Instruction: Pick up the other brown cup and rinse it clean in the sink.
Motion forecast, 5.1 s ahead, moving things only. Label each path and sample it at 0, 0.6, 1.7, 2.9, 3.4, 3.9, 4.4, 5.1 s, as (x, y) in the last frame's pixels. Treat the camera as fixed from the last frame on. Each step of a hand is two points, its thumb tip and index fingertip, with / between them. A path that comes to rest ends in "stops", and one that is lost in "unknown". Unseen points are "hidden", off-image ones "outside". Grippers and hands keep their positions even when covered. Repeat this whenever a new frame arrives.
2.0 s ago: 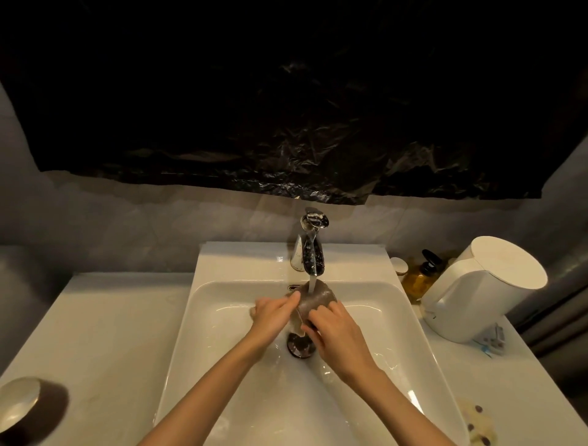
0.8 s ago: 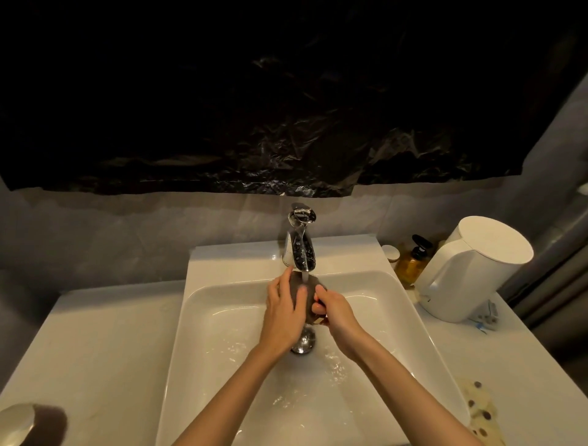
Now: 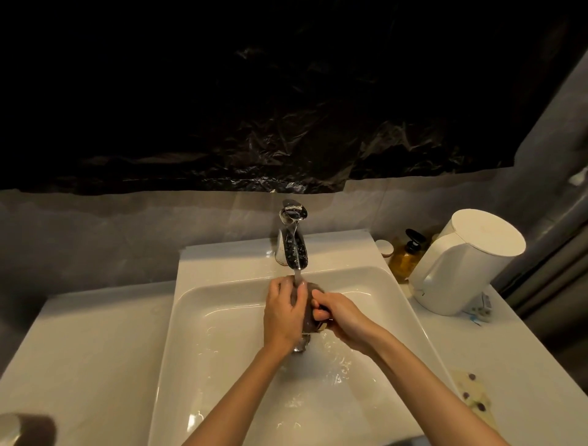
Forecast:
brown mug: (308, 307) (300, 304) (312, 301) (293, 324) (303, 314) (314, 315) (306, 333) (310, 314)
left hand: (299, 281)/(303, 286) (274, 272)/(298, 278) (305, 288)/(292, 271) (310, 299)/(318, 293) (293, 291)/(301, 281) (294, 291)/(302, 283) (309, 287)/(321, 300) (301, 287)/(307, 284)
right hand: (314, 291)/(320, 305) (323, 281)/(335, 302) (336, 287)/(324, 298) (282, 331)/(302, 328) (310, 286)/(322, 307) (334, 278)/(326, 299) (315, 294)/(316, 313) (328, 280)/(329, 300)

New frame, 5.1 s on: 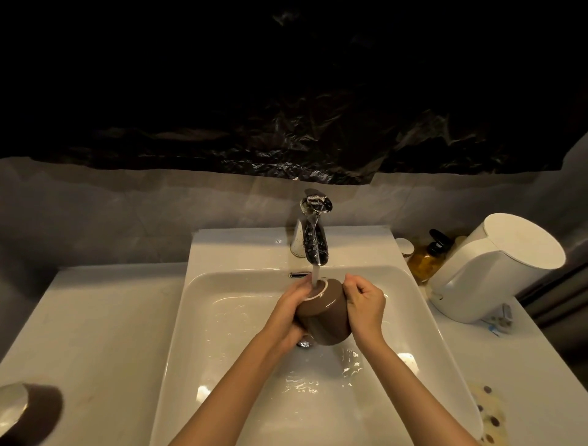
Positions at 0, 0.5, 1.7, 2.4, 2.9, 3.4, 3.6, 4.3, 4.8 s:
brown mug: (324, 312) (320, 302) (271, 289) (281, 299) (289, 304) (295, 329) (283, 331) (127, 422) (52, 432)
left hand: (317, 282)/(323, 279) (316, 283)/(313, 273) (276, 271)/(251, 266) (286, 279)/(264, 277) (307, 328)/(277, 255) (311, 365)/(290, 283) (303, 358)/(277, 288) (80, 390)/(153, 383) (5, 434)/(34, 397)
right hand: (347, 277)/(345, 299) (343, 268)/(336, 293) (318, 292)/(311, 275) (346, 255)/(341, 237) (330, 280)/(325, 293) (337, 309)/(328, 307) (324, 303)/(316, 298) (150, 397)/(185, 402) (68, 424)/outside

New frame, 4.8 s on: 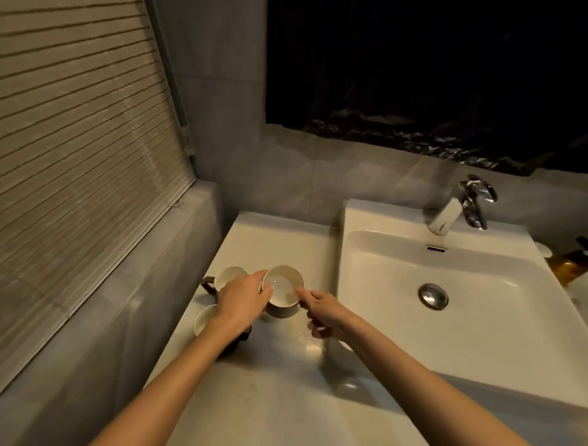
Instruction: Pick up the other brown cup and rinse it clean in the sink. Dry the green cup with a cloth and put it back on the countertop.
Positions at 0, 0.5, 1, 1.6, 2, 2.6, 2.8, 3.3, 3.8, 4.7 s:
brown mug: (283, 291) (280, 312) (280, 314) stops
green mug: (213, 326) (213, 326) (213, 326) (220, 326) (223, 331) (387, 246) (453, 254) (554, 269) (551, 288) (469, 272)
yellow spotted cloth: outside outside outside outside outside outside outside outside outside (561, 356)
left hand: (268, 279)/(273, 268) (272, 298)/(270, 288) (272, 300)/(271, 286) (230, 354)/(224, 300) (228, 356)/(229, 303) (385, 237)/(375, 223) (496, 264)/(460, 235) outside/(565, 240) outside/(558, 255) (522, 283)/(466, 240)
right hand: (297, 286)/(299, 305) (290, 309)/(289, 329) (291, 311)/(296, 330) (247, 320)/(243, 306) (237, 338)/(243, 339) (413, 282)/(407, 267) (497, 300)/(480, 279) outside outside (525, 265)/(503, 278)

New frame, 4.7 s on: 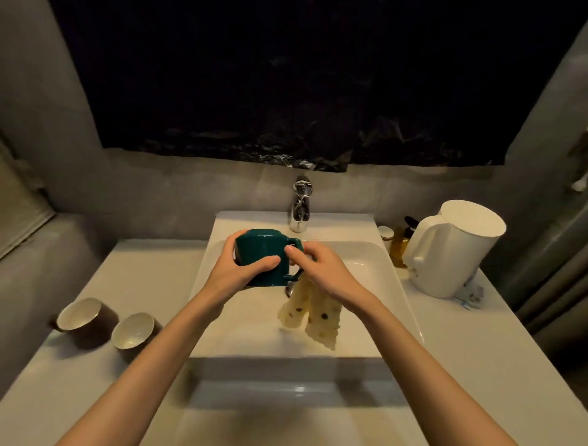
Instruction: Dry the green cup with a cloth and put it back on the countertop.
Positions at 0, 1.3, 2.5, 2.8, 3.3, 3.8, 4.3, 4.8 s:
green mug: (263, 257) (155, 252) (172, 237) (169, 232) (151, 223) (158, 228) (161, 232) (190, 205)
yellow spotted cloth: (312, 313) (149, 260) (185, 275) (191, 246) (135, 219) (184, 248) (212, 295) (185, 290)
left hand: (281, 258)/(256, 230) (142, 254)/(151, 217) (155, 230)/(158, 196) (161, 227)/(153, 190) (155, 218)/(148, 187) (152, 219)/(155, 190) (156, 219)/(168, 196) (131, 222)/(132, 217)
right hand: (287, 243)/(284, 258) (170, 263)/(163, 241) (189, 260)/(182, 251) (218, 226)/(203, 225) (154, 217)/(149, 181) (193, 205)/(182, 206) (186, 242)/(189, 254) (209, 229)/(200, 236)

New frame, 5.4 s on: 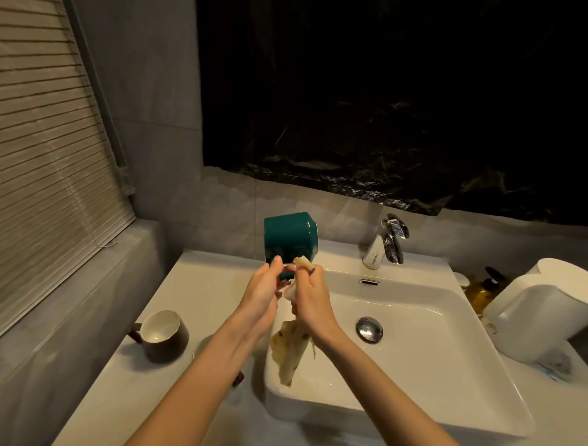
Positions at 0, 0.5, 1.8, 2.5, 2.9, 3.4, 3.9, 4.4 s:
green mug: (290, 238) (289, 252) (297, 264) (293, 241) (299, 245) (292, 240) (297, 239) (306, 240)
yellow spotted cloth: (292, 331) (328, 250) (308, 287) (361, 261) (335, 258) (304, 256) (317, 254) (327, 270)
left hand: (281, 258)/(294, 264) (273, 242)/(266, 259) (284, 248)/(275, 266) (263, 239)/(265, 250) (270, 243)/(272, 254) (272, 244)/(270, 254) (277, 242)/(270, 255) (281, 235)/(282, 248)
right hand: (297, 262)/(292, 267) (332, 223)/(338, 199) (307, 248)/(296, 220) (342, 252)/(349, 251) (349, 219)/(351, 215) (296, 252)/(291, 229) (317, 241)/(309, 221) (325, 230)/(333, 226)

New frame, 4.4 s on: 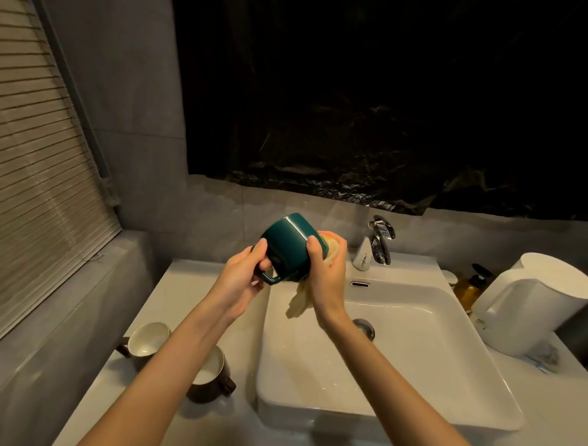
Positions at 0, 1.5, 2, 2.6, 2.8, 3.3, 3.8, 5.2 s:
green mug: (291, 246) (289, 267) (292, 253) (279, 261) (282, 266) (280, 269) (296, 258) (275, 267)
yellow spotted cloth: (312, 274) (317, 308) (304, 299) (295, 309) (298, 315) (317, 313) (306, 309) (312, 302)
left hand: (266, 241)/(267, 254) (263, 241)/(258, 255) (284, 247)/(286, 253) (271, 250)/(283, 249) (271, 255)/(274, 236) (278, 259)/(276, 230) (296, 268)/(275, 233) (277, 268)/(268, 230)
right hand: (308, 235)/(317, 230) (317, 233)/(285, 247) (300, 251)/(309, 234) (306, 245)/(292, 224) (314, 246)/(294, 232) (265, 274)/(284, 223) (308, 254)/(313, 225) (303, 232)/(293, 218)

